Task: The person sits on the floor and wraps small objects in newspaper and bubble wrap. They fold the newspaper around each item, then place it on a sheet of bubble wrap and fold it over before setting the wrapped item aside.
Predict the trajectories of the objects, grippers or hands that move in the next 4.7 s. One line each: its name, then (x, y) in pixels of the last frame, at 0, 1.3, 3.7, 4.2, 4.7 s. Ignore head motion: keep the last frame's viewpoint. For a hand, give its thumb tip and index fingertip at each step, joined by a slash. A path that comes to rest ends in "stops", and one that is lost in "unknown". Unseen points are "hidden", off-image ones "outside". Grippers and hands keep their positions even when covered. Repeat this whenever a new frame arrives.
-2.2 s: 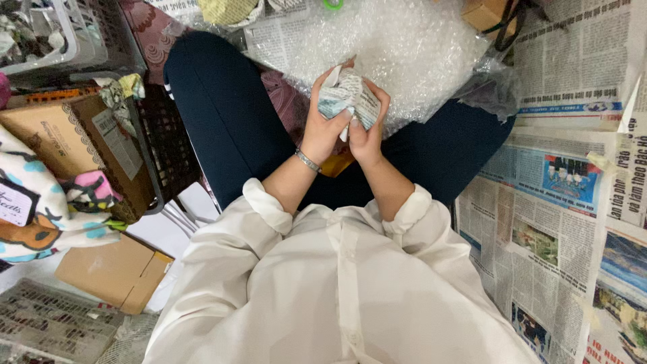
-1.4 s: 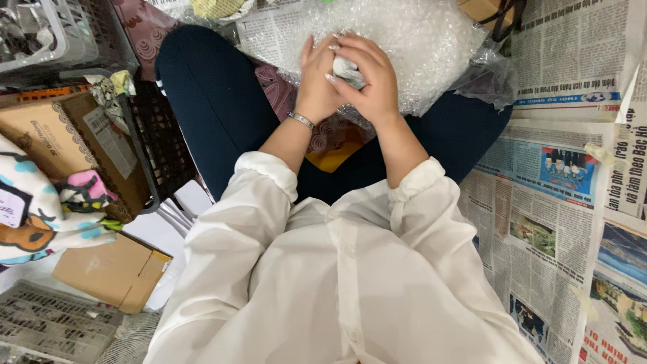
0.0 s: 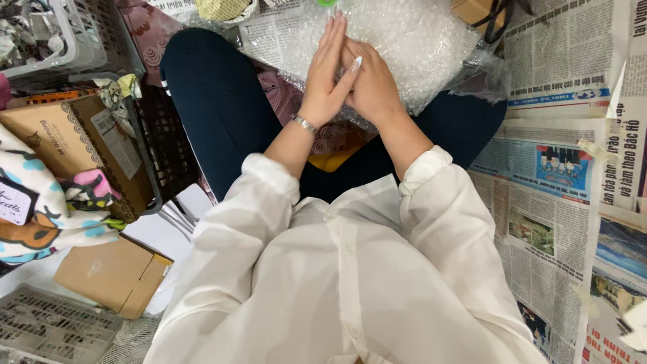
left hand: (356, 67)/(340, 19) (353, 59)/(350, 37) unknown
right hand: (339, 86)/(335, 36) (344, 94)/(360, 29) (377, 28)/(381, 2) (367, 24)/outside (370, 24)/outside

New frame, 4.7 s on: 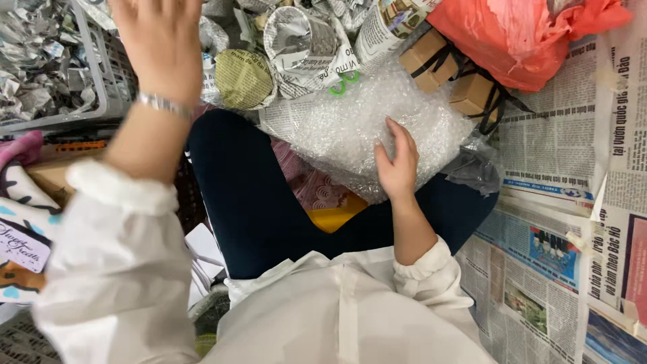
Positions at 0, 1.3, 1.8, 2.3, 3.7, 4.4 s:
newspaper sheet with blue headline: hidden outside hidden hidden (363, 165) (385, 146)
left hand: (167, 32)/outside (154, 32)/(165, 27) (155, 21)/(167, 19) (178, 32)/(193, 30) (337, 160)/(338, 152) (331, 154)/(331, 167)
right hand: (379, 146)/(389, 120) outside unknown

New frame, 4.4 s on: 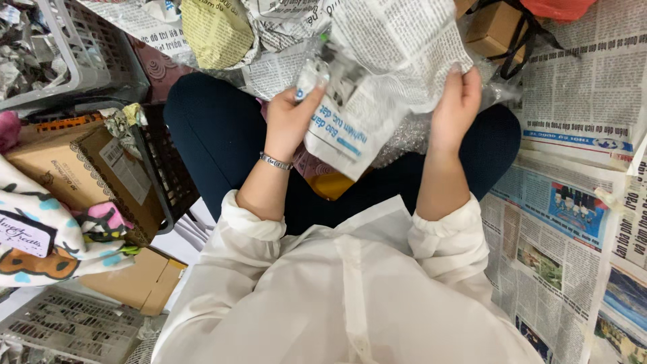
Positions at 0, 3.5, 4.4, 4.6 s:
newspaper sheet with blue headline: (379, 76) (359, 94) stops
clear drinking glass: hidden outside (369, 129) (373, 131)
left hand: (317, 90)/(319, 106) outside (320, 152)/(333, 134) (320, 152)/(336, 133)
right hand: (452, 70)/(449, 62) (345, 110)/(371, 46) (389, 136)/(408, 111) (392, 134)/(413, 108)

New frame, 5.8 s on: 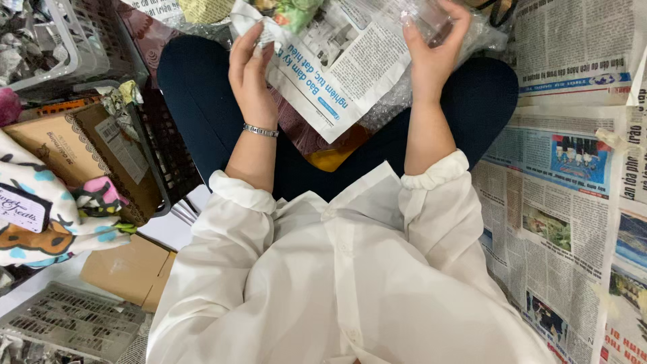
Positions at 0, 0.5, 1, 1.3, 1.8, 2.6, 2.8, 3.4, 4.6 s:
clear drinking glass: (423, 18) (408, 22) (402, 25) stops
newspaper sheet with green colour photos: (278, 18) (278, 22) (327, 72) (330, 74) (328, 116) (320, 111) (316, 120) (310, 125) (331, 148)
small newspaper scrap: hidden hidden hidden hidden (365, 57) (358, 31) (339, 34) (330, 43) outside
left hand: (256, 54)/(259, 30) (247, 57)/(252, 36) (281, 66)/(288, 56) (306, 78)/(281, 32) (316, 84)/(308, 43) (308, 90)/(306, 37) (311, 97)/(317, 46) (301, 66)/(291, 43) outside
right hand: (407, 27)/(437, 10) (389, 43)/(427, 0) (351, 101)/(375, 37) (360, 72)/(351, 77) (419, 53)/(411, 14) (343, 71)/(351, 32) (350, 65)/(360, 25) (340, 101)/(336, 92) (339, 120)/(331, 108)

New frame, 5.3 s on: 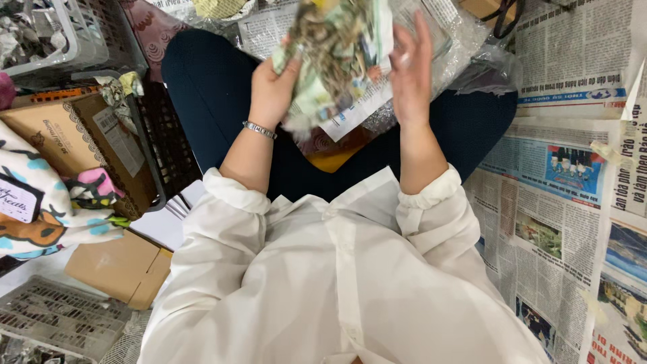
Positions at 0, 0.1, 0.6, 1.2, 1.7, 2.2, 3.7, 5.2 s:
newspaper sheet with green colour photos: (334, 59) (332, 59) (320, 51) (339, 58) (334, 53) (319, 57) (338, 63) (327, 64)
left hand: (301, 61)/(305, 58) (294, 57)/(301, 52) (295, 56)/(295, 48) (288, 53)/(295, 49) (267, 47)/(275, 42) (241, 39)/(241, 24) (324, 88)/(320, 98) (323, 85)/(324, 93)
right hand: (394, 71)/(417, 24) (371, 73)/(396, 24) (338, 103)/(339, 80) (383, 91)/(394, 30) (402, 70)/(434, 16) (394, 85)/(391, 64) (354, 111)/(356, 87) (356, 100)/(353, 87)

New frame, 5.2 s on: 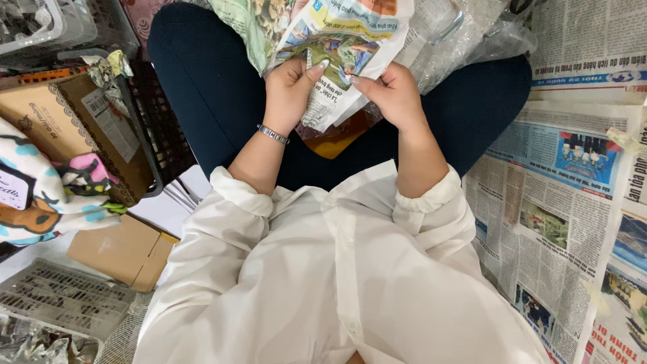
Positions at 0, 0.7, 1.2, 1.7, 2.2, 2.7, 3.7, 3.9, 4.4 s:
clear drinking glass: (437, 18) (437, 18) hidden hidden hidden (424, 9) (354, 41) (352, 52) (351, 43)
newspaper sheet with green colour photos: (323, 42) (329, 42) (335, 43) (305, 52) (357, 22) (344, 41) stops
left hand: (320, 66)/(321, 75) (326, 76)/(316, 74) (314, 63)/(314, 68) (322, 40)/(324, 30) (328, 62)/(325, 38) (347, 108)/(344, 38) (340, 106)/(348, 44) (341, 98)/(352, 53) (325, 105)/(298, 26)
right hand: (355, 82)/(353, 68) (364, 73)/(361, 61) (392, 61)/(393, 42) (337, 122)/(314, 107) (328, 104)/(321, 67) (403, 25)/outside (362, 77)/(374, 24) (365, 80)/(370, 31) (367, 74)/(375, 25)

